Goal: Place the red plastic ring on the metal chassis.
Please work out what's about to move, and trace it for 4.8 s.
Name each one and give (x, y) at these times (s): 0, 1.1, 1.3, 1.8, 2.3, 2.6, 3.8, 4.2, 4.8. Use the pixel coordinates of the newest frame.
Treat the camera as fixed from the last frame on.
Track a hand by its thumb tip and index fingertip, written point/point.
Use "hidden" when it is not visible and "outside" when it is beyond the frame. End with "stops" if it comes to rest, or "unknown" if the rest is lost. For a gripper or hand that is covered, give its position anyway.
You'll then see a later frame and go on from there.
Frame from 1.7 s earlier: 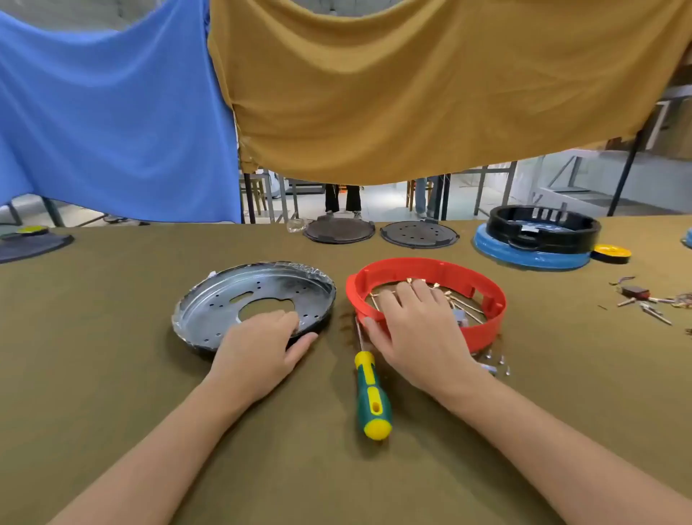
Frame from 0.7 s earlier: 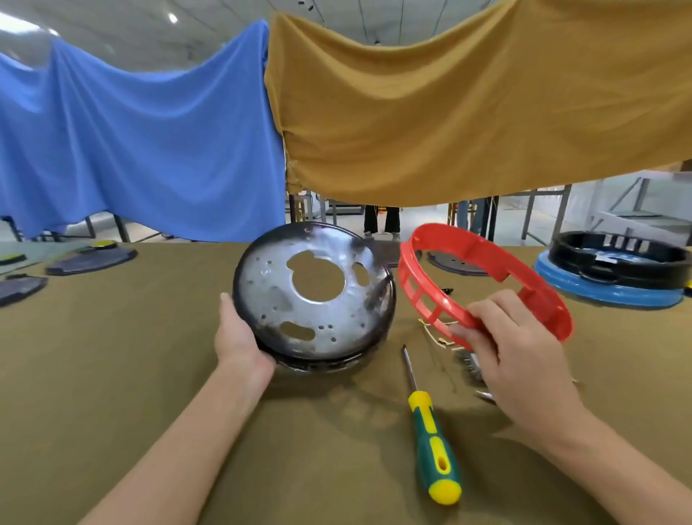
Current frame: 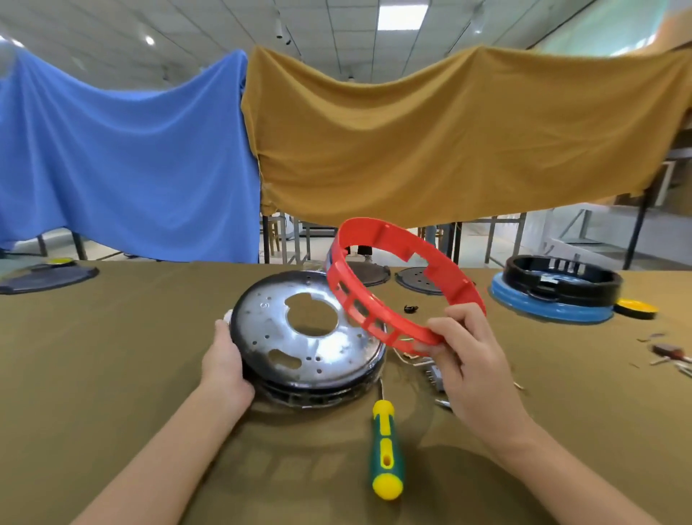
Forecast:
round metal chassis: (308, 336) (327, 352) stops
red plastic ring: (404, 287) (379, 303) (344, 300) (321, 327) (322, 336) (321, 334) (333, 333) (331, 333) (327, 334)
left hand: (230, 313)/(255, 321) (293, 298)/(303, 309) (265, 304)/(271, 319) (251, 326)/(248, 336) (245, 337)/(263, 330) (247, 322)/(255, 347) (267, 313)/(262, 336) (262, 315)/(262, 330) (260, 313)/(256, 337)
right hand: (432, 335)/(424, 332) (461, 318)/(432, 317) (426, 298)/(403, 310) (394, 315)/(381, 317) (401, 312)/(389, 305) (397, 295)/(378, 316) (402, 310)/(386, 316) (403, 306)/(379, 316) (397, 298)/(376, 320)

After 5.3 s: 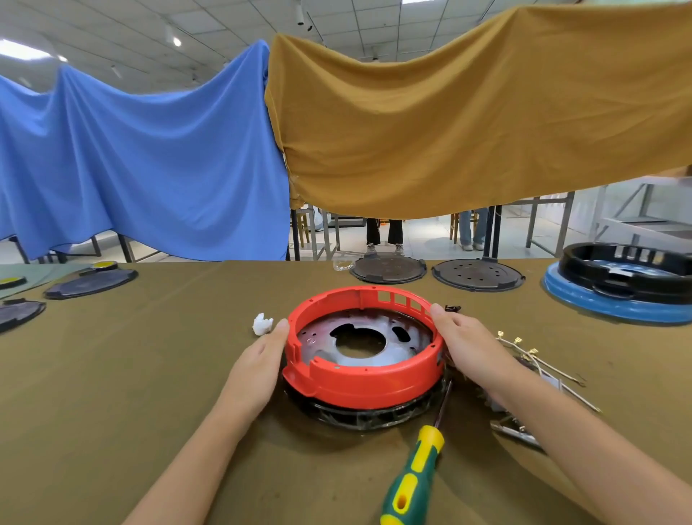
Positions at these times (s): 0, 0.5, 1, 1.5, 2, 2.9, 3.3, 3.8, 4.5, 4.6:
round metal chassis: (362, 363) (355, 323) (347, 306) (345, 300) (319, 275) (375, 304) (407, 281) (382, 281) stops
red plastic ring: (363, 346) (356, 323) (351, 310) (356, 306) (344, 298) (374, 353) (394, 319) (377, 294) (383, 290) (382, 292)
left hand: (280, 319)/(302, 337) (280, 308)/(287, 304) (288, 320)/(275, 296) (295, 325)/(275, 293) (309, 326)/(266, 271) (342, 363)/(386, 340) (290, 299)/(272, 289) (323, 346)/(320, 295) (325, 342)/(312, 293) (326, 348)/(314, 294)
right hand: (435, 299)/(419, 333) (439, 293)/(413, 295) (439, 296)/(421, 274) (445, 297)/(426, 276) (429, 309)/(425, 284) (430, 344)/(415, 330) (455, 343)/(452, 314) (451, 316)/(449, 282) (464, 310)/(457, 296) (462, 311)/(455, 296)

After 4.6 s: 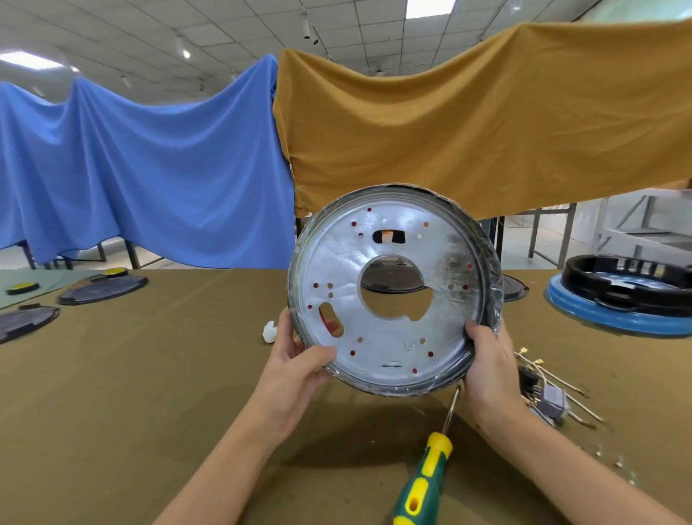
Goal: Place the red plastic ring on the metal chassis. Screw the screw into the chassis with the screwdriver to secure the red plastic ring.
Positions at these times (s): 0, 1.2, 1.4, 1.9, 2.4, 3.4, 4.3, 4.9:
round metal chassis: (395, 289) (361, 316) (354, 336) (364, 338) (366, 339) (362, 340) (359, 342) (366, 309)
red plastic ring: (393, 302) (357, 353) (354, 374) (363, 381) stops
small silver screw: hidden hidden hidden hidden hidden hidden (569, 449) (451, 376)
left hand: (339, 355)/(326, 304) (301, 352)/(306, 334) (297, 350)/(302, 351) (299, 343)/(310, 351) (301, 336)/(312, 347) (359, 381)/(352, 338) (358, 388)/(338, 386) (347, 370)/(343, 379)
right hand: (468, 322)/(462, 307) (419, 320)/(412, 313) (416, 325)/(402, 336) (430, 332)/(414, 350) (433, 344)/(423, 363) (442, 318)/(434, 337) (570, 444)/(569, 447) (450, 374)/(455, 373)

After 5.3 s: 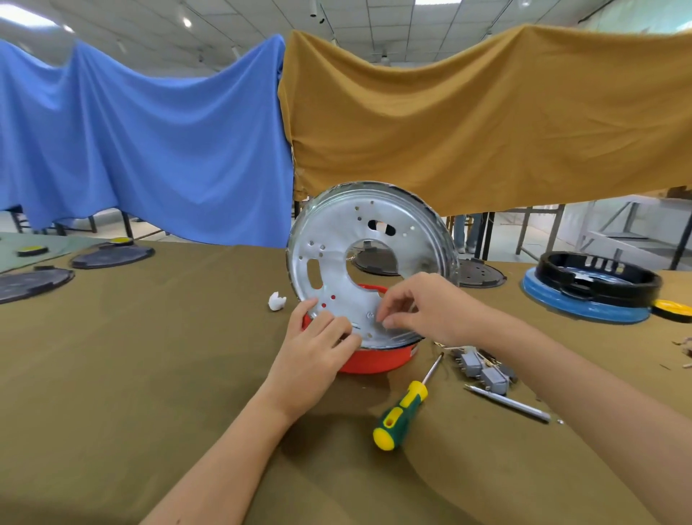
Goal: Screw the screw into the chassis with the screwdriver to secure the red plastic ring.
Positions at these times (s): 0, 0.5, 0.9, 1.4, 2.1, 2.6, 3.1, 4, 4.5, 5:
round metal chassis: (372, 265) (371, 259) (367, 257) (350, 256) (352, 281) (353, 305) (356, 311) (355, 309) (357, 308) (360, 301)
left hand: (330, 321)/(341, 337) (329, 318)/(341, 333) (329, 317)/(341, 330) (334, 312)/(331, 319) (329, 315)/(325, 298) (317, 329)/(305, 315) (316, 332)/(305, 315) (319, 333)/(304, 315) (312, 341)/(303, 318) (319, 314)/(316, 310)
right hand: (383, 320)/(377, 325) (373, 329)/(368, 330) (368, 327)/(364, 328) (364, 307)/(352, 320) (367, 327)/(365, 333) (366, 332)/(366, 338) (361, 344)/(360, 353) (362, 346)/(361, 353) (363, 347)/(364, 354) (364, 351)/(377, 358)

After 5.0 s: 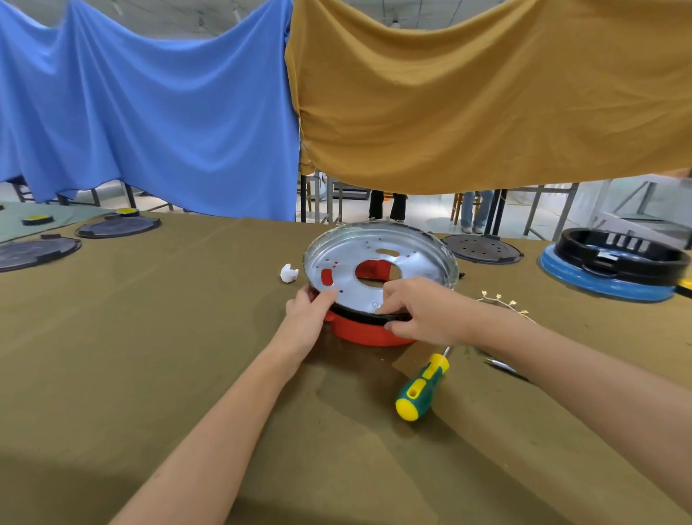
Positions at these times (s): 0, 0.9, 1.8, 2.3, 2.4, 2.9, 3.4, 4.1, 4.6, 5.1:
green and yellow screwdriver: (426, 381) (426, 381) (426, 381) (426, 381) (426, 381) (432, 384) (512, 232) (465, 292) (456, 285) (454, 270)
small silver screw: hidden hidden hidden hidden hidden (388, 313) (388, 313) (372, 316) (366, 308) hidden
left hand: (337, 285)/(332, 282) (346, 289)/(347, 294) (363, 317)/(357, 310) (349, 286)/(340, 264) (334, 281)/(318, 261) (342, 301)/(338, 292) (343, 300)/(337, 292) (331, 297)/(329, 284) (328, 289)/(329, 278) (320, 276)/(321, 271)
right hand: (383, 323)/(396, 330) (383, 323)/(395, 332) (387, 322)/(378, 323) (394, 317)/(378, 297) (403, 312)/(389, 296) (437, 393)/(396, 382) (490, 209)/(503, 207) (443, 291)/(450, 284) (433, 273)/(449, 274) (431, 265)/(439, 260)

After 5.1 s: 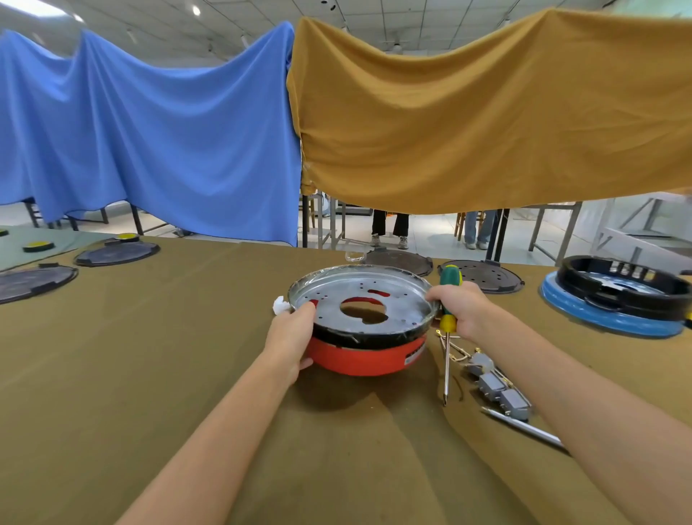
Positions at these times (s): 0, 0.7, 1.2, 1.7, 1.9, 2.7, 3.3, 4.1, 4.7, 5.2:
round metal chassis: (362, 307) (390, 331) (390, 337) stops
red plastic ring: (363, 343) (390, 376) (393, 382) (392, 386) stops
green and yellow screwdriver: (450, 306) (491, 367) (491, 357) (494, 380) (499, 375) (397, 272) (393, 276) (387, 274) (343, 255) (332, 253)
left hand: (309, 315)/(312, 307) (322, 323)/(328, 317) (320, 337)/(324, 331) (321, 328)/(329, 325) (317, 333)/(323, 325) (314, 326)/(331, 321) stops
right hand: (425, 301)/(434, 295) (459, 349)/(466, 347) (460, 334)/(473, 338) (455, 359)/(466, 358) (463, 337)/(468, 344) (389, 249)/(394, 266) (384, 257)/(391, 273) (377, 257)/(381, 270) (323, 244)/(334, 218) (310, 214)/(327, 225)

